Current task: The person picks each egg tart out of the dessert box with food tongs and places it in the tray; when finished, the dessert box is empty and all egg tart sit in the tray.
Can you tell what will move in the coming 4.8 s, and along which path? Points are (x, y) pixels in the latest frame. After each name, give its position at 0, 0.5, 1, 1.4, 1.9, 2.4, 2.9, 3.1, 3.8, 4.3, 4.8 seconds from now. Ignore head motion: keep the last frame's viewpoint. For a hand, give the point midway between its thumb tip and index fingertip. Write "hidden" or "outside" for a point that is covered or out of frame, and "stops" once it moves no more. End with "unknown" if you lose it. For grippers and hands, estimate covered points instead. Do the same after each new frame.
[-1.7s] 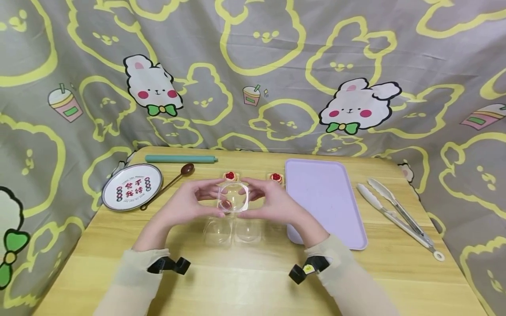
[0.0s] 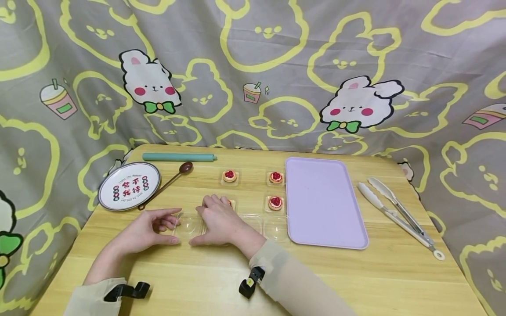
white-tipped food tongs: (398, 214) (398, 214) (398, 214) (398, 214) (398, 214) (398, 214) (401, 214) (400, 213) (390, 195) (343, 195) (315, 199)
left hand: (178, 226) (172, 220) (181, 209) (213, 206) (256, 201) (271, 196) (274, 201) stops
right hand: (193, 229) (193, 225) (211, 208) (252, 204) (321, 201) (382, 207) (401, 212) (398, 212) (388, 198) (342, 199) (313, 206)

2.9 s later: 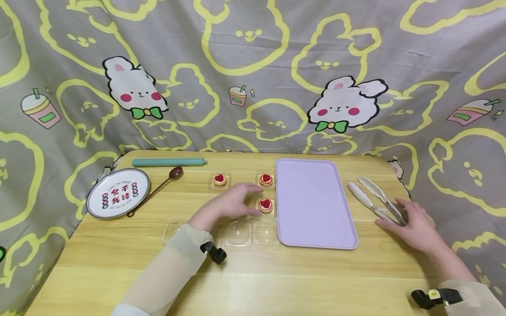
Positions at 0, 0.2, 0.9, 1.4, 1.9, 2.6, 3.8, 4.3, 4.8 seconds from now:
white-tipped food tongs: (389, 212) (389, 212) (376, 194) (329, 196) (301, 200) (295, 199) (341, 182) (346, 180) (350, 176)
egg tart with red topping: (266, 205) (266, 205) (266, 205) (266, 205) (266, 205) (265, 203) (309, 178) (316, 176) (314, 177)
right hand: (390, 211) (388, 211) (376, 197) (329, 199) (301, 207) (296, 205) (341, 184) (347, 181) (353, 178)

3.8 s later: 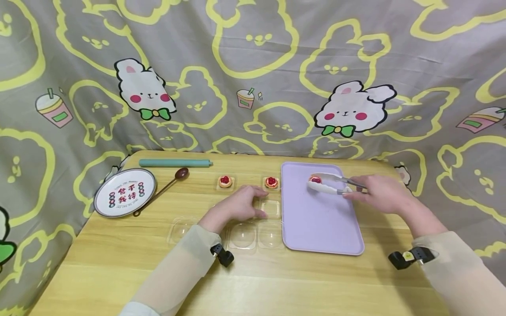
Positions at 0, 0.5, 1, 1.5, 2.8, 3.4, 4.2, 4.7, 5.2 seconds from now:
white-tipped food tongs: (348, 186) (353, 185) (358, 181) (337, 181) (257, 199) (253, 201) (247, 200) (245, 200) (250, 196)
left hand: (269, 206) (268, 206) (269, 204) (252, 200) (218, 208) stops
right hand: (348, 189) (354, 186) (360, 183) (340, 184) (256, 202) (251, 204) (245, 203) (244, 204) (252, 201)

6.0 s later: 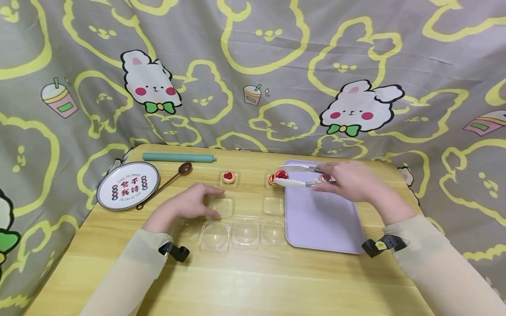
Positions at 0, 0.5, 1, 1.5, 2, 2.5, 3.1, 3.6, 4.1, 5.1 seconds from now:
white-tipped food tongs: (315, 176) (331, 176) (336, 180) (337, 180) (338, 177) (332, 175) (323, 175) (313, 176) (305, 176) (304, 175)
egg tart with red topping: (281, 177) (302, 175) (308, 177) stops
left hand: (222, 206) (222, 206) (221, 206) (222, 205) (234, 191) (260, 181) (271, 175) stops
right hand: (317, 182) (335, 180) (339, 180) (339, 180) (341, 179) (336, 177) (325, 177) (316, 176) (308, 181) (308, 183)

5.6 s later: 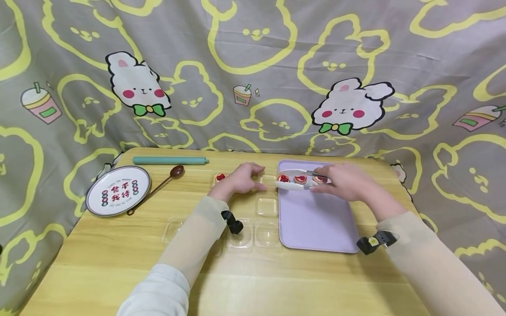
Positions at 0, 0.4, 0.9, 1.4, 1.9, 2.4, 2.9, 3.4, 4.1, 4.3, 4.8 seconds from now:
white-tipped food tongs: (311, 179) (327, 189) (331, 195) (335, 193) (331, 181) (317, 179) (306, 175) (284, 170) (252, 168) (248, 169) (244, 170)
egg tart with red topping: (284, 180) (297, 189) (303, 195) stops
left hand: (266, 177) (266, 177) (266, 177) (265, 174) (240, 171) (222, 174) stops
right hand: (314, 182) (329, 191) (334, 198) (339, 195) (334, 183) (321, 180) (310, 176) (285, 171) (252, 172) (249, 175) (246, 176)

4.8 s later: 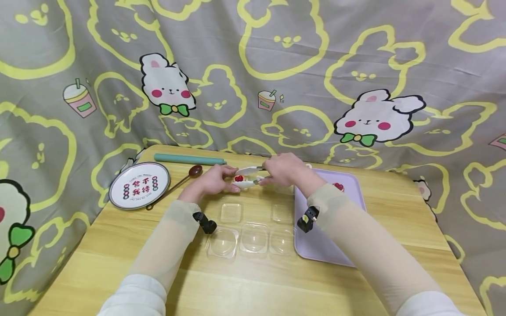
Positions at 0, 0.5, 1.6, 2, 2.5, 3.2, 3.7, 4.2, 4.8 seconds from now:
white-tipped food tongs: (263, 175) (268, 173) (349, 188) (371, 200) (382, 213) (380, 216) (384, 216) (406, 219) (419, 231)
egg tart with red topping: (240, 180) (241, 176) (314, 184) (334, 195) (347, 206) stops
right hand: (265, 180) (271, 179) (353, 192) (376, 209) (387, 220) (386, 225) (388, 222) (405, 223) (421, 237)

